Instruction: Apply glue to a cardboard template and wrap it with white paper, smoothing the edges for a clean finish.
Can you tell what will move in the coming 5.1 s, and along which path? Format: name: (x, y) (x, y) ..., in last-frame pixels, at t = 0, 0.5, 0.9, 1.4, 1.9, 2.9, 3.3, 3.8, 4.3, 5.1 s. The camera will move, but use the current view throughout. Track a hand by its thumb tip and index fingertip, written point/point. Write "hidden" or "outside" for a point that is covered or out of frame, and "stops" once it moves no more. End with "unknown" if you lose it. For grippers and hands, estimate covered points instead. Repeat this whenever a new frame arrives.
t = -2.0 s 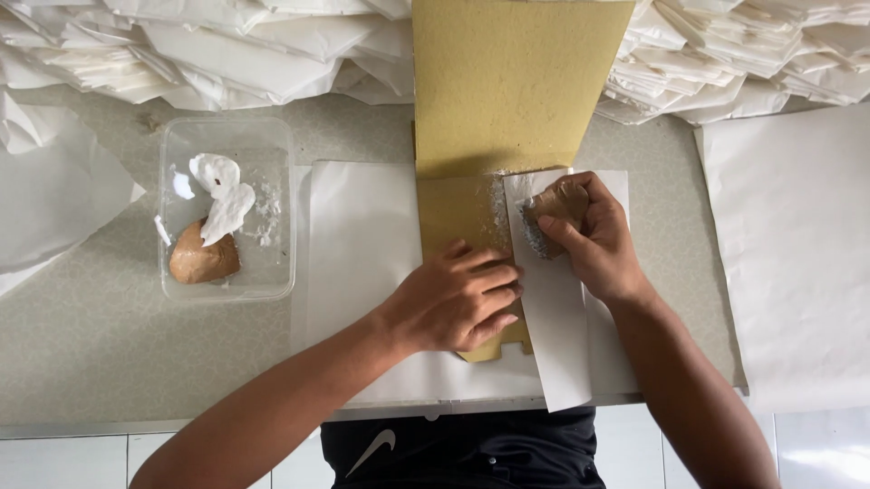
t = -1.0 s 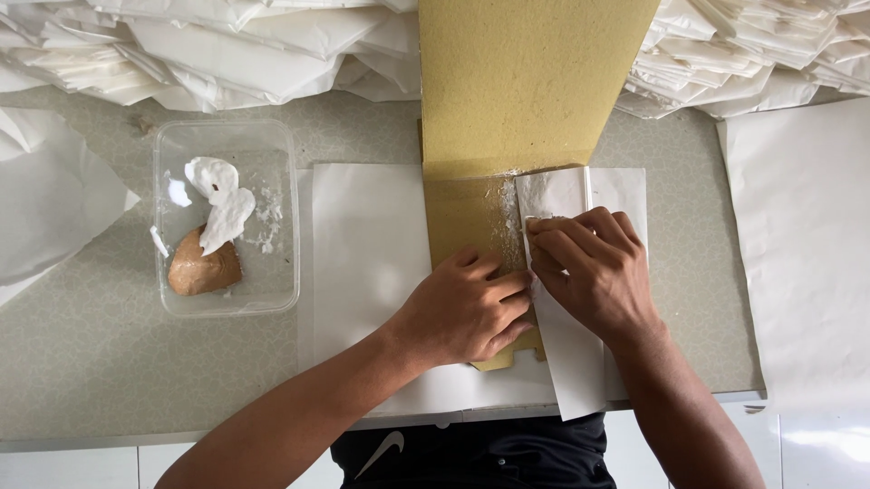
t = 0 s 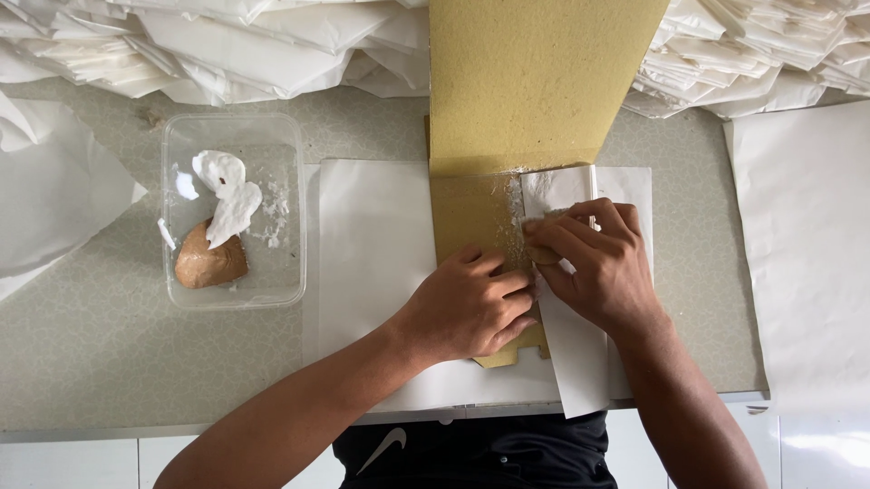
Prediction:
brown cardboard glue spreader: (540, 249) (543, 260) (539, 249) (536, 249) (536, 244) (540, 269) (550, 287) (545, 272) (425, 244) (212, 204)
left hand: (527, 319)/(520, 307) (529, 316)/(524, 305) (529, 317)/(523, 305) (528, 319)/(523, 305) (532, 317)/(526, 303) (493, 399)/(527, 307) (495, 397)/(525, 307) (494, 396)/(519, 310) (520, 401)/(496, 325) (525, 390)/(540, 309)
right hand: (542, 236)/(535, 246) (541, 243)/(538, 257) (539, 239)/(529, 242) (543, 241)/(528, 233) (549, 236)/(528, 234) (551, 261)/(539, 257) (558, 276)/(540, 278) (546, 262)/(539, 258) (442, 237)/(419, 231) (256, 198)/(198, 207)

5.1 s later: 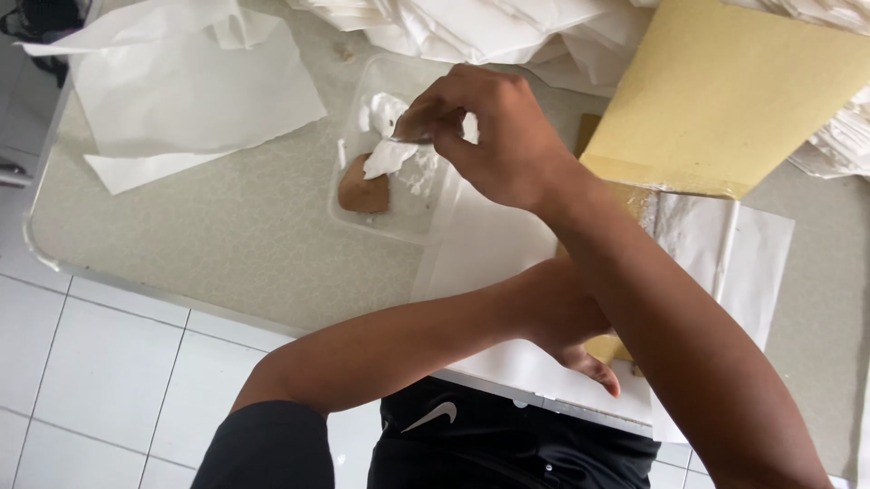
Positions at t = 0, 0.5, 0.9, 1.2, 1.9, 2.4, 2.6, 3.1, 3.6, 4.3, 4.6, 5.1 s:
brown cardboard glue spreader: (415, 129) (717, 259) (739, 321) (694, 319) (662, 331) (668, 318) (660, 326) (657, 315) (658, 320) (654, 323) (658, 377) (662, 356)
left hand: (615, 394)/(644, 323) (618, 396)/(625, 322) (621, 391)/(634, 320) (628, 394)/(636, 322) (665, 249)/(683, 259) (646, 260)/(677, 270) (637, 251)/(675, 270) (647, 248)/(678, 270) (641, 248)/(680, 270) (662, 260)/(675, 269) (646, 247)/(681, 272) (644, 244)/(676, 270)
right hand: (449, 136)/(405, 128) (752, 266)/(756, 254) (740, 322)/(734, 317) (691, 311)/(686, 310) (674, 329)/(657, 327) (670, 311)/(663, 309) (669, 318)/(660, 321) (663, 313)/(655, 305) (662, 317)/(651, 318) (664, 324)/(646, 318) (657, 373)/(648, 380) (674, 363)/(651, 336)

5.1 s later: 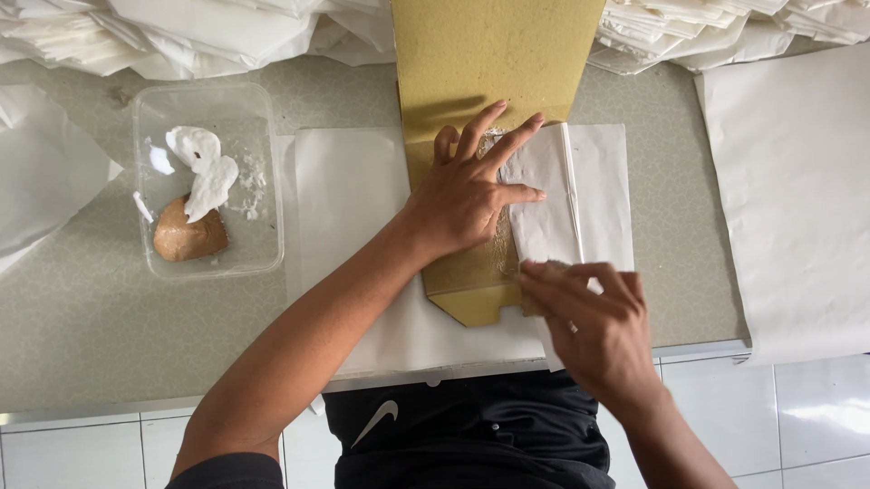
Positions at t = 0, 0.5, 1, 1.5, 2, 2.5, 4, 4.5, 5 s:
brown cardboard glue spreader: (534, 291) (534, 342) (250, 232) (207, 192) (302, 187) (573, 291) (539, 283) (574, 297) (528, 331)
left hand: (495, 190)/(532, 204) (489, 195)/(544, 197) (534, 186)/(552, 191) (515, 202)/(546, 199) (533, 212)/(547, 186) (518, 204)/(540, 200) (532, 240)/(537, 201) (529, 231)/(540, 201) (531, 231)/(538, 200)
right hand: (547, 294)/(519, 277) (544, 344)/(524, 340) (277, 221)/(261, 230) (220, 175)/(208, 197) (313, 162)/(319, 158) (543, 279)/(559, 285) (555, 274)/(532, 272) (579, 310)/(589, 291) (538, 344)/(540, 344)

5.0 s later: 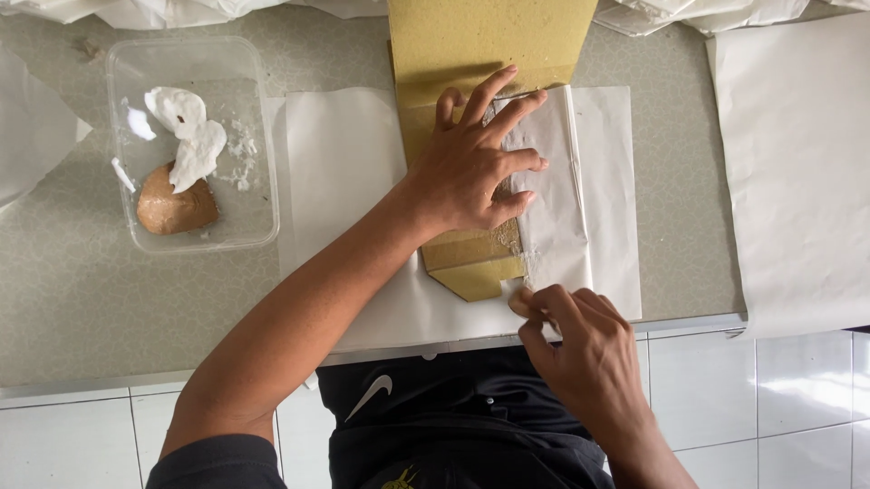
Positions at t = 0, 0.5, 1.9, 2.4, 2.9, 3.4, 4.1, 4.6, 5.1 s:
brown cardboard glue spreader: (525, 303) (519, 266) (539, 319) (542, 303) (555, 340) (547, 297) (531, 294) (526, 303) (262, 188)
left hand: (529, 200)/(537, 168) (528, 199)/(537, 167) (533, 199)/(537, 167) (531, 197)/(537, 167) (532, 201)/(538, 167) (532, 198)/(538, 168) (534, 199)/(537, 168) (534, 197)/(536, 167) (547, 205)/(552, 171)
right hand: (535, 315)/(537, 316) (533, 287)/(537, 285) (544, 337)/(550, 334) (543, 315)/(542, 305) (561, 341)/(578, 325) (538, 299)/(553, 297) (548, 310)/(530, 293) (540, 325)/(536, 314) (279, 144)/(275, 180)

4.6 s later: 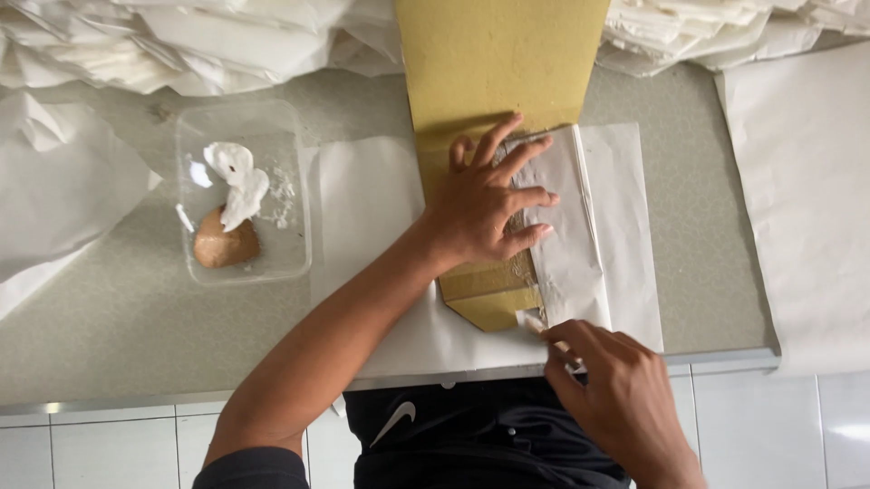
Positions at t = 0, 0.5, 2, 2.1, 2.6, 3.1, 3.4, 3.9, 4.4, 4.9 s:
brown cardboard glue spreader: (542, 333) (295, 226) stops
yellow cardboard template: (492, 109) (492, 109) (492, 109) (492, 109) (492, 109) (492, 109) (492, 109) (492, 109) (501, 117) (502, 126)
left hand: (546, 230)/(549, 201) (558, 238)/(565, 205) (548, 235)/(555, 202) (547, 238)/(555, 204) (554, 237)/(557, 204) (556, 226)/(545, 204) (488, 143)/(472, 163) (455, 120)/(432, 113) (498, 147)/(488, 134) (493, 173)/(485, 156)
right hand: (554, 355)/(549, 344) (311, 192)/(307, 222) (640, 88)/(616, 116) (636, 89)/(612, 117) (605, 89)/(602, 115) (579, 95)/(592, 120) (580, 103)/(602, 110) (569, 140)/(575, 119) (563, 137)/(568, 125) (571, 132)/(581, 132)

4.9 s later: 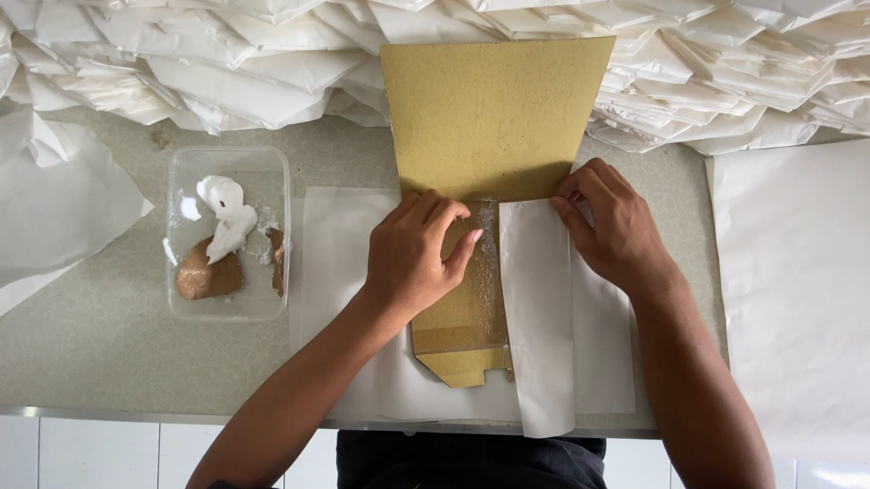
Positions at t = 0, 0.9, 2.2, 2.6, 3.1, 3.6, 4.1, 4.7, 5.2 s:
white wrapping paper sheet: (540, 315) (546, 312) (535, 305) (534, 302) (530, 300) (529, 247) (528, 303) (559, 300) (559, 300)
left hand: (471, 234)/(464, 218) (553, 405)/(508, 394) (510, 310)/(498, 310) (502, 308)/(488, 307) (498, 304)/(481, 299) (569, 340)/(566, 291) (491, 329)/(489, 305) (386, 290)/(335, 252) (369, 265)/(342, 242)
right hand: (555, 197)/(565, 199) (564, 194)/(571, 194) (579, 176)/(578, 179) (583, 172)/(585, 172) (544, 209)/(565, 189) (543, 205)/(565, 189) (559, 200)/(568, 188) (572, 193)/(593, 181) (571, 192)/(590, 183)

